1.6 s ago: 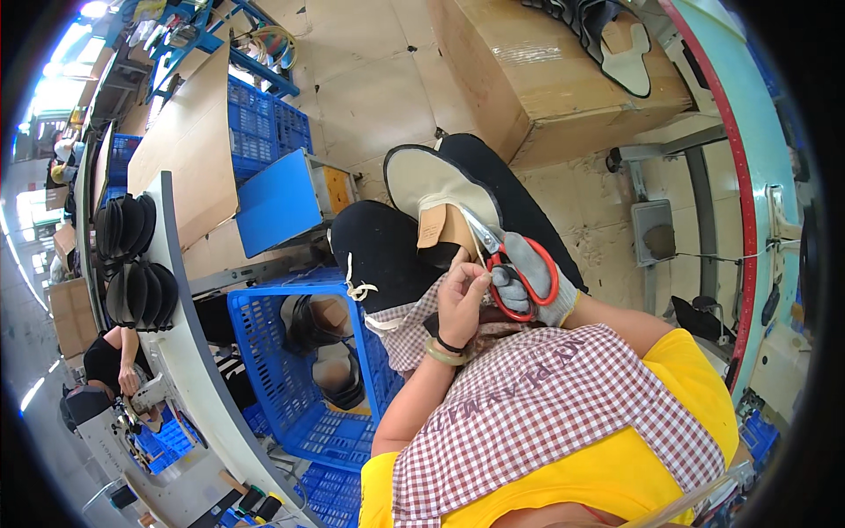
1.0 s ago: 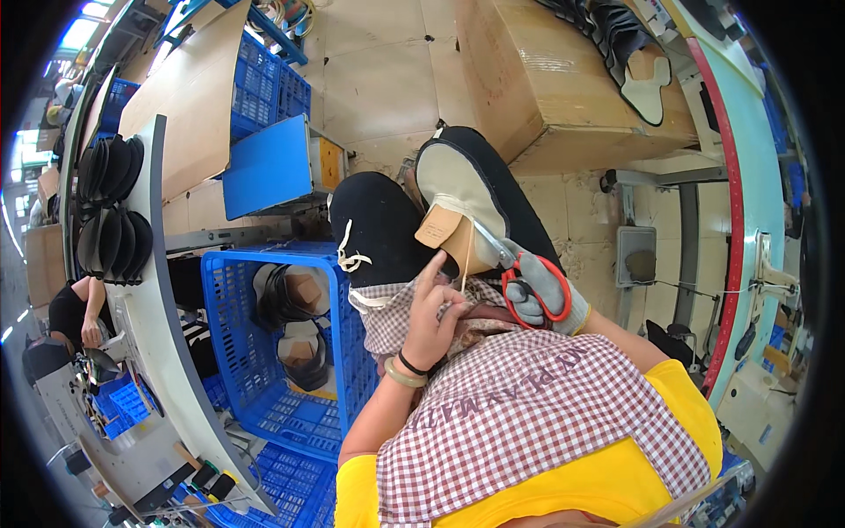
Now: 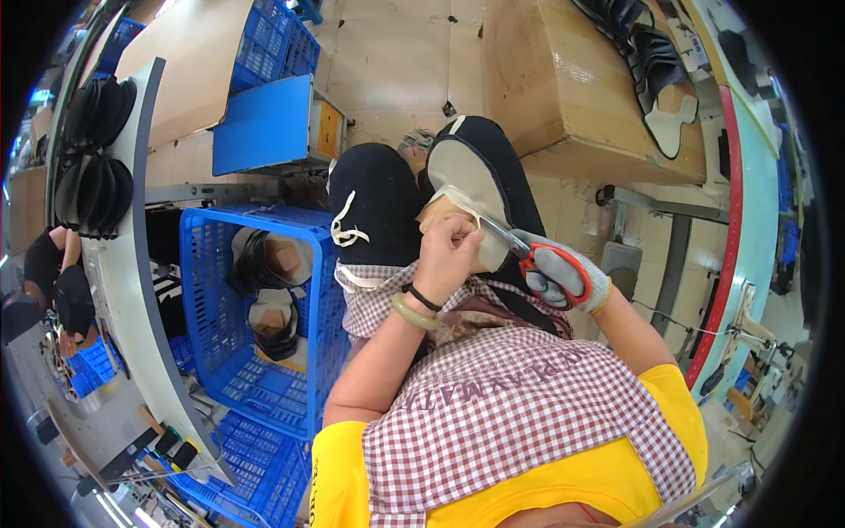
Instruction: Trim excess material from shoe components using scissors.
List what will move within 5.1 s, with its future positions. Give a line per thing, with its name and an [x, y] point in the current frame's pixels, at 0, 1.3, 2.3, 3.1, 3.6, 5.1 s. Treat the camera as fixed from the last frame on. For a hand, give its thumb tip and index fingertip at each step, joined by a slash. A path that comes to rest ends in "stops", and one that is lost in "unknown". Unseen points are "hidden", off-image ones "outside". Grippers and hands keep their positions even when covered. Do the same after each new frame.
red-handled scissors: [531, 252] [528, 244] [508, 241] [515, 235] [516, 228] [531, 217]
black shoe upper with cream lining: [465, 198] [467, 201] [475, 200] [484, 187] [485, 191] [488, 199]
left hand: [475, 235]/[471, 238] [488, 267]/[485, 262] [469, 215]/[460, 205] [462, 173]/[463, 180] [463, 186]/[462, 193] [488, 284]/[485, 285]
right hand: [538, 252]/[515, 236] [542, 218]/[515, 238] [513, 236]/[496, 225] [521, 236]/[502, 217] [519, 228]/[498, 216] [540, 202]/[519, 214]

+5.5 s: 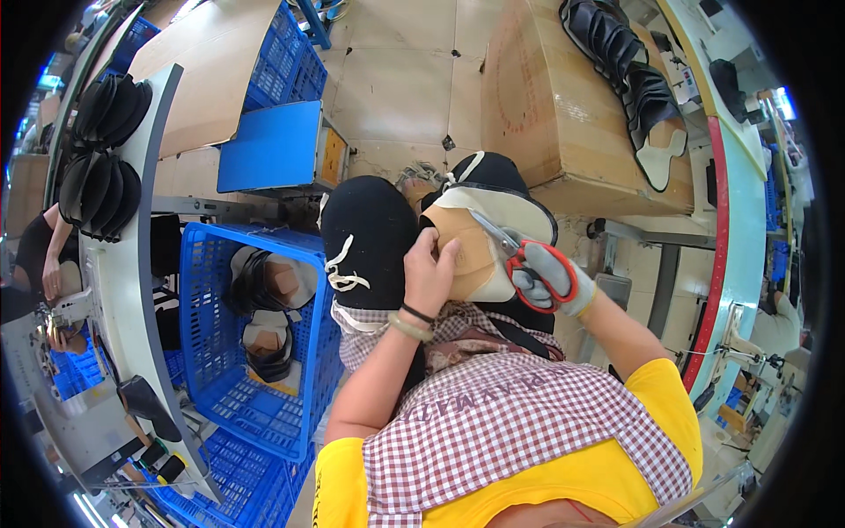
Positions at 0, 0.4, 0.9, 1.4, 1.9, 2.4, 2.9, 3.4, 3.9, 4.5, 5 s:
red-handled scissors: [519, 255] [526, 256] [523, 255] [517, 246] [502, 235] [482, 233] [477, 228] [475, 241] [458, 255] [511, 223] [544, 227]
black shoe upper with cream lining: [481, 238] [471, 225] [471, 224] [477, 221] [482, 210] [482, 200] [476, 205] [458, 213] [433, 200] [466, 236] [490, 251]
left hand: [449, 241]/[444, 239] [446, 212]/[436, 203] [454, 210]/[458, 212] [459, 199]/[461, 206] [462, 201]/[468, 208] [461, 212]/[465, 218] [436, 187]/[428, 188] [425, 201]/[426, 209] [420, 237]/[424, 238] [319, 258]/[305, 231] [496, 270]/[505, 261]
right hand: [532, 248]/[507, 243] [543, 252]/[515, 250] [535, 253]/[509, 245] [520, 246]/[504, 231] [505, 230]/[491, 224] [486, 219]/[478, 234] [480, 220]/[472, 228] [484, 230]/[469, 244] [475, 250]/[442, 237] [503, 235]/[491, 209] [536, 233]/[526, 217]

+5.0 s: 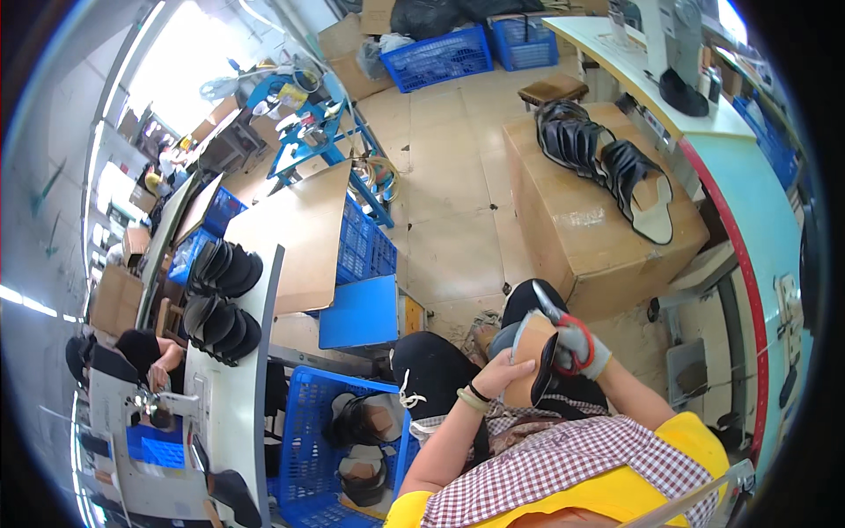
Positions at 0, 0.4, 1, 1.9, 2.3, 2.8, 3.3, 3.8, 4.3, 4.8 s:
red-handled scissors: [560, 321] [554, 322] [613, 281] [607, 207] [662, 202] [622, 199] [437, 318] [513, 292] [536, 263] [551, 279]
black shoe upper with cream lining: [528, 356] [512, 331] [548, 288] [570, 210] stops
black shoe upper with cream lining: [374, 418] [374, 418] [374, 418] [374, 418] [374, 418] [373, 427] [321, 411] [490, 339] [523, 328] [489, 312]
left hand: [529, 366]/[539, 358] [474, 352]/[486, 342] [497, 283]/[490, 273] [352, 435]/[342, 435] [381, 441]/[377, 442] [383, 434]/[368, 431] [350, 443]/[322, 427] [429, 344]/[448, 328] [496, 362]/[495, 360] [496, 359]/[485, 350]
right hand: [554, 328]/[545, 319] [533, 301]/[514, 287] [597, 281]/[614, 249] [619, 203]/[625, 201] [653, 184]/[666, 189] [614, 186]/[613, 169] [428, 337]/[415, 297] [502, 295]/[512, 276] [537, 263]/[543, 261] [538, 281]/[554, 262]

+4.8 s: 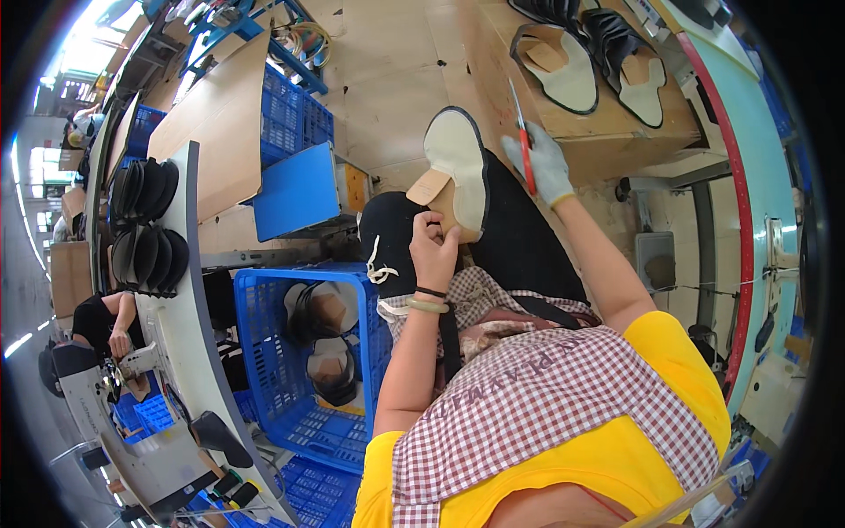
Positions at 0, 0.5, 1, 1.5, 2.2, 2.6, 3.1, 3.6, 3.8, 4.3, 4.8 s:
red-handled scissors: [524, 141] [525, 225] [525, 237] [530, 244] [519, 236] [518, 233] [511, 232] [502, 230] [496, 235] [484, 244] [486, 249]
black shoe upper with cream lining: [452, 178] [456, 167] [442, 179] [437, 175] [429, 173] [427, 168] [428, 165] [426, 161] [425, 159] [428, 161] [434, 163]
left hand: [459, 232]/[444, 222] [448, 200]/[436, 206] [449, 223]/[440, 227] [450, 214]/[429, 220] [451, 226]/[452, 227] [451, 208]/[455, 212] [442, 220]/[446, 225] [443, 220]/[445, 226] [443, 220]/[444, 226] [445, 224]/[446, 232] [445, 212]/[439, 220]
right hand: [509, 141]/[527, 122] [522, 243]/[510, 202] [529, 240]/[510, 223] [539, 234]/[511, 229] [520, 229]/[498, 227] [522, 226]/[501, 225] [511, 226]/[490, 224] [502, 225]/[484, 222] [497, 231]/[479, 227] [485, 234]/[469, 231] [484, 239]/[471, 234]

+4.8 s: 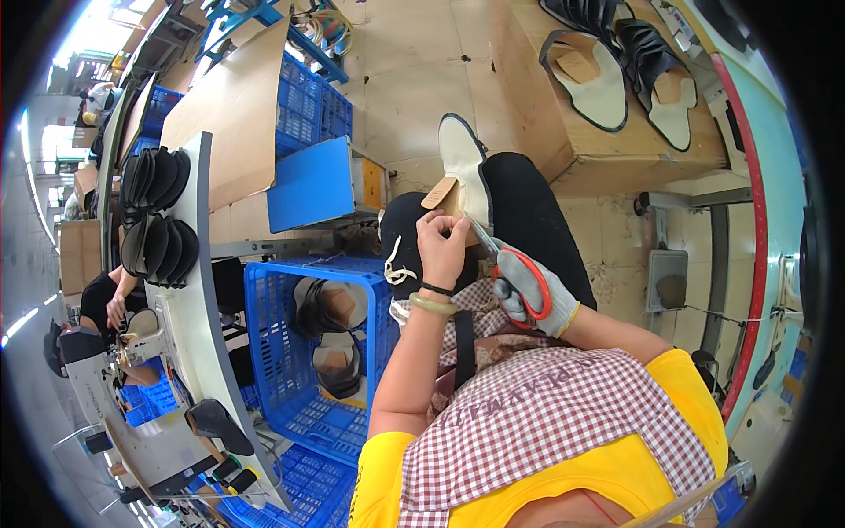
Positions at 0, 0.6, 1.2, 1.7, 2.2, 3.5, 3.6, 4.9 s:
red-handled scissors: [506, 265] [522, 274] [529, 283] [530, 284] [529, 283] [542, 290] [543, 287] [553, 261]
black shoe upper with cream lining: [462, 178] [464, 196] [468, 198] [469, 197] [471, 197] [478, 239] [481, 239] [494, 236]
left hand: [467, 221]/[460, 228] [491, 244]/[486, 232] [491, 255]/[480, 241] [499, 233]/[488, 245] [498, 241]/[500, 254] [497, 298]/[493, 304] [494, 286]/[491, 294] [510, 262]/[506, 265]
right hand: [505, 257]/[492, 247] [535, 265]/[512, 261] [537, 272]/[519, 264] [529, 281]/[519, 265] [531, 282]/[520, 268] [541, 285]/[532, 273] [545, 282]/[531, 271] [550, 250]/[540, 254]

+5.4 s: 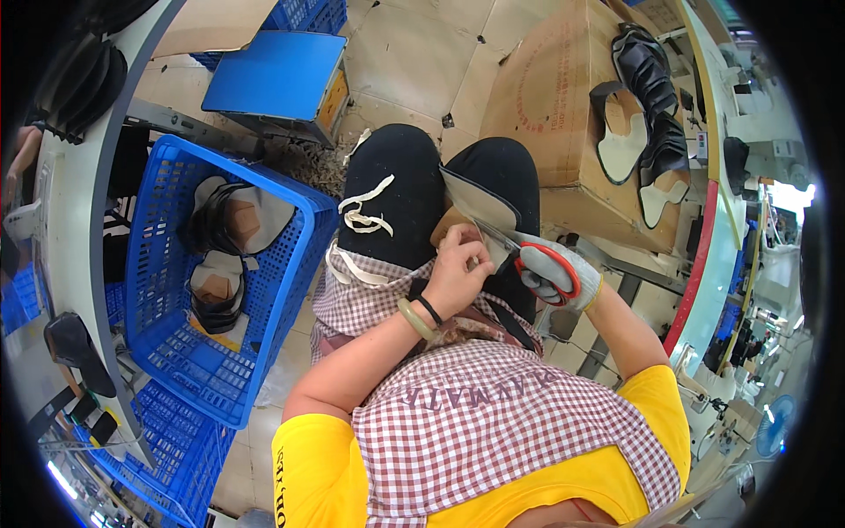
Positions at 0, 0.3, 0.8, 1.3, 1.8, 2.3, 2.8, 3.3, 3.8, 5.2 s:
red-handled scissors: [526, 255] [523, 240] [505, 233] [530, 257] [536, 240] [524, 258] [521, 248] [533, 236] [537, 235] [514, 218]
black shoe upper with cream lining: [475, 218] [474, 215] [472, 210] [501, 207] [500, 210] [499, 211] [501, 210] [499, 211] [501, 212] [496, 207]
left hand: [488, 266]/[484, 264] [491, 275]/[486, 271] [491, 285]/[487, 282] [485, 203]/[474, 191] [491, 197]/[486, 190] [484, 200]/[479, 206] [483, 212]/[476, 215] [480, 215]/[477, 206] [488, 187]/[482, 197] [463, 159]/[453, 164]
right hand: [531, 250]/[516, 247] [519, 240]/[512, 244] [501, 233]/[497, 241] [542, 261]/[517, 234] [548, 240]/[528, 247] [533, 256]/[508, 240] [522, 249]/[509, 224] [538, 232]/[516, 223] [535, 238]/[522, 217] [509, 216]/[500, 197]

